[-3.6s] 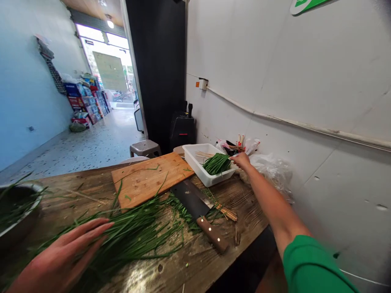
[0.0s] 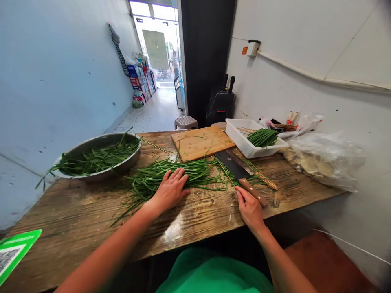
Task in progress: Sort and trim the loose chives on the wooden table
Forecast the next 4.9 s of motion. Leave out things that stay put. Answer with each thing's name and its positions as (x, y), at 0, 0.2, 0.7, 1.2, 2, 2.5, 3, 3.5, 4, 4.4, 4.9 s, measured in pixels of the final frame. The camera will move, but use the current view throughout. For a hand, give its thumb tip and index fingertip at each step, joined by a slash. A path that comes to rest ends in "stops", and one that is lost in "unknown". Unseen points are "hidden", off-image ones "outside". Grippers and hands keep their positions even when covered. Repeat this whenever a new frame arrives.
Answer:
thin bamboo skewer: (229, 178) (232, 185) (244, 204) (244, 211) stops
single chive stalk: hidden hidden hidden (210, 188) (210, 188) (210, 189) (219, 217) stops
left hand: (188, 188)/(189, 176) (194, 183)/(196, 178) (209, 182)/(206, 183) (202, 177)/(203, 177) (204, 179)/(204, 178) (206, 181)/(207, 181) (204, 186)/(204, 186) (201, 171)/(201, 169) (208, 179)/(209, 180) (205, 175)/(207, 172) (206, 176)/(207, 178)
right hand: (239, 193)/(234, 186) (238, 196)/(232, 187) (238, 201)/(230, 186) (231, 205)/(225, 193) (230, 204)/(224, 193) (230, 204)/(224, 193) (232, 203)/(227, 191) stops

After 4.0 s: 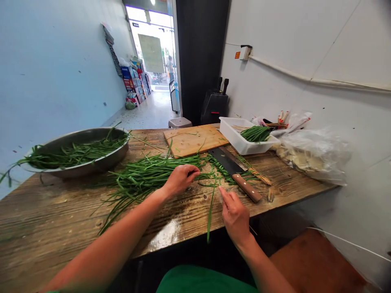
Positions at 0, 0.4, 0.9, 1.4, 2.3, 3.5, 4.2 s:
left hand: (200, 173)/(201, 176) (197, 169)/(198, 168) (198, 170)/(199, 173) (198, 172)/(199, 177) (198, 172)/(200, 176) (198, 175)/(201, 174) (209, 185)/(210, 187)

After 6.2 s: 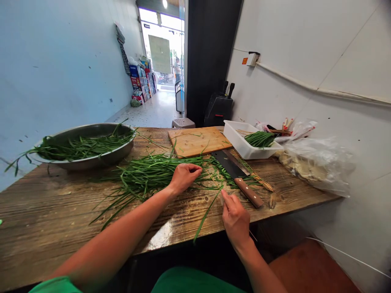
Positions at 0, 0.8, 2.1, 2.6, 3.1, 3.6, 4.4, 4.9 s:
left hand: (201, 171)/(203, 171) (207, 180)/(210, 180) (200, 171)/(202, 171) (201, 171)/(202, 171) (202, 173)/(204, 173) (206, 176)/(207, 177) (201, 170)/(203, 170) (201, 171)/(203, 171)

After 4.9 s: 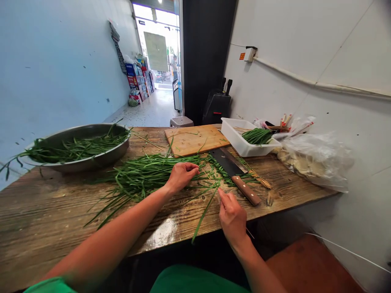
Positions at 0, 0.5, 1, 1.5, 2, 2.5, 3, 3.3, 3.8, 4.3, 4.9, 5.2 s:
single chive stalk: (198, 195) (197, 196) (196, 196) (196, 196) (192, 214) stops
left hand: (197, 170)/(200, 170) (198, 170)/(200, 171) (198, 171)/(200, 171) (200, 172)/(202, 171) (205, 178)/(206, 180) (204, 173)/(200, 175) (203, 168)/(205, 167) (203, 167)/(205, 167) (204, 168)/(207, 169) (205, 169)/(208, 173) (204, 166)/(204, 174) (205, 167)/(207, 173)

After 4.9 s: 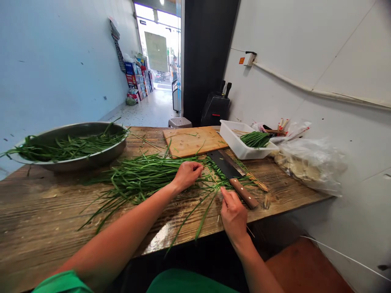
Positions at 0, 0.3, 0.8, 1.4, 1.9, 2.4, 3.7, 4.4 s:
single chive stalk: hidden hidden (200, 187) (199, 193) (198, 194) (198, 194) (197, 195) (196, 198)
left hand: (203, 168)/(202, 176) (204, 169)/(205, 175) (213, 180)/(215, 185) (199, 178)/(198, 179) (196, 176)/(195, 177) (200, 171)/(202, 172) (204, 177)/(208, 177) (208, 171)/(210, 168)

